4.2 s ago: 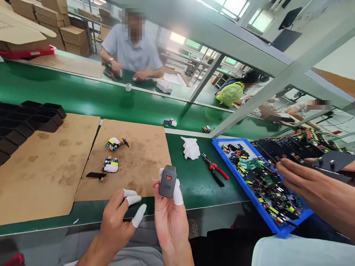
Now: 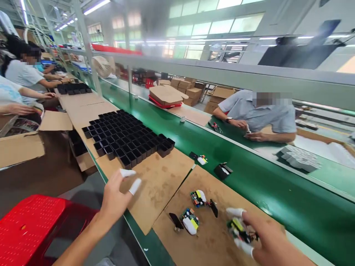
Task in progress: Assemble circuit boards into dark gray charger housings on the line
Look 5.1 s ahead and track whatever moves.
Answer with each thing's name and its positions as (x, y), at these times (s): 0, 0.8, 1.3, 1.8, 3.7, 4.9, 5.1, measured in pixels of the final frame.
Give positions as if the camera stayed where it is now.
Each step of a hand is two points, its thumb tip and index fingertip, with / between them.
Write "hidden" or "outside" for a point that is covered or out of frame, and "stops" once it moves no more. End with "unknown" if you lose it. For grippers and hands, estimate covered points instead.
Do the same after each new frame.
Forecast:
dark gray charger housing: hidden (207, 237) outside outside outside outside outside
green circuit board with attached plug cover: (240, 230) (238, 258) (245, 263) outside outside outside outside
left hand: (137, 178)/(135, 174) (199, 249)/(210, 251) outside outside/(233, 248) outside/(237, 255) outside/(250, 259) outside/(250, 261)
right hand: (239, 234)/(230, 217) (226, 253)/(231, 242) (228, 257)/(242, 256) outside outside outside outside

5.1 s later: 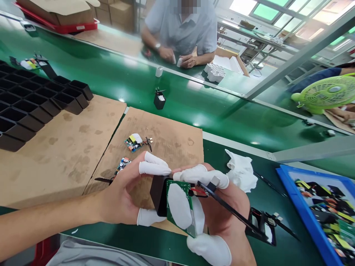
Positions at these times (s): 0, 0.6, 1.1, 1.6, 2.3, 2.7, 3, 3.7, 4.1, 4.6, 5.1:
dark gray charger housing: (161, 195) (157, 191) (157, 190) (156, 189) (158, 191) (157, 190) (156, 191) (158, 189) stops
green circuit board with attached plug cover: (181, 206) (172, 200) (170, 197) (169, 193) (180, 202) (173, 199) (171, 198) (166, 192) (167, 193) (165, 192) (166, 199)
left hand: (166, 225)/(172, 175) (165, 218)/(168, 173) (166, 219)/(169, 173) (165, 215)/(168, 172) (165, 218)/(169, 170) (165, 218)/(169, 171) (164, 218)/(168, 171) (165, 213)/(169, 171) (165, 208)/(171, 172) (163, 203)/(171, 170) (164, 211)/(170, 173)
right hand: (176, 258)/(191, 183) (161, 243)/(178, 179) (165, 223)/(177, 178) (168, 214)/(180, 176) (171, 247)/(190, 179) (157, 245)/(181, 177) (157, 234)/(180, 178) (157, 210)/(168, 174) (169, 182)/(170, 169) (170, 181)/(170, 171) (159, 215)/(170, 182)

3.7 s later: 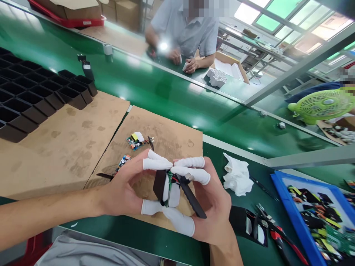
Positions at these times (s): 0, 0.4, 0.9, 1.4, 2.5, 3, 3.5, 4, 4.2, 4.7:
green circuit board with attached plug cover: (170, 189) (170, 190) (168, 190) (170, 196) (171, 192) (169, 192) (169, 192) (169, 191) (178, 195) (172, 193)
left hand: (166, 210)/(173, 170) (166, 206)/(175, 171) (164, 200)/(175, 169) (165, 208)/(173, 172) (164, 203)/(173, 171) (166, 205)/(173, 171) stops
right hand: (160, 206)/(173, 172) (172, 180)/(175, 168) (173, 180)/(174, 169) (161, 211)/(176, 179) (158, 224)/(179, 179) (159, 211)/(174, 178) (159, 212)/(173, 177) (163, 209)/(177, 175) (170, 213)/(186, 176) (165, 214)/(180, 178)

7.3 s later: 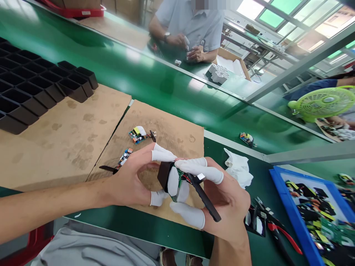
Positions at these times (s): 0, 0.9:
right hand: (167, 203)/(182, 168) (163, 196)/(175, 165)

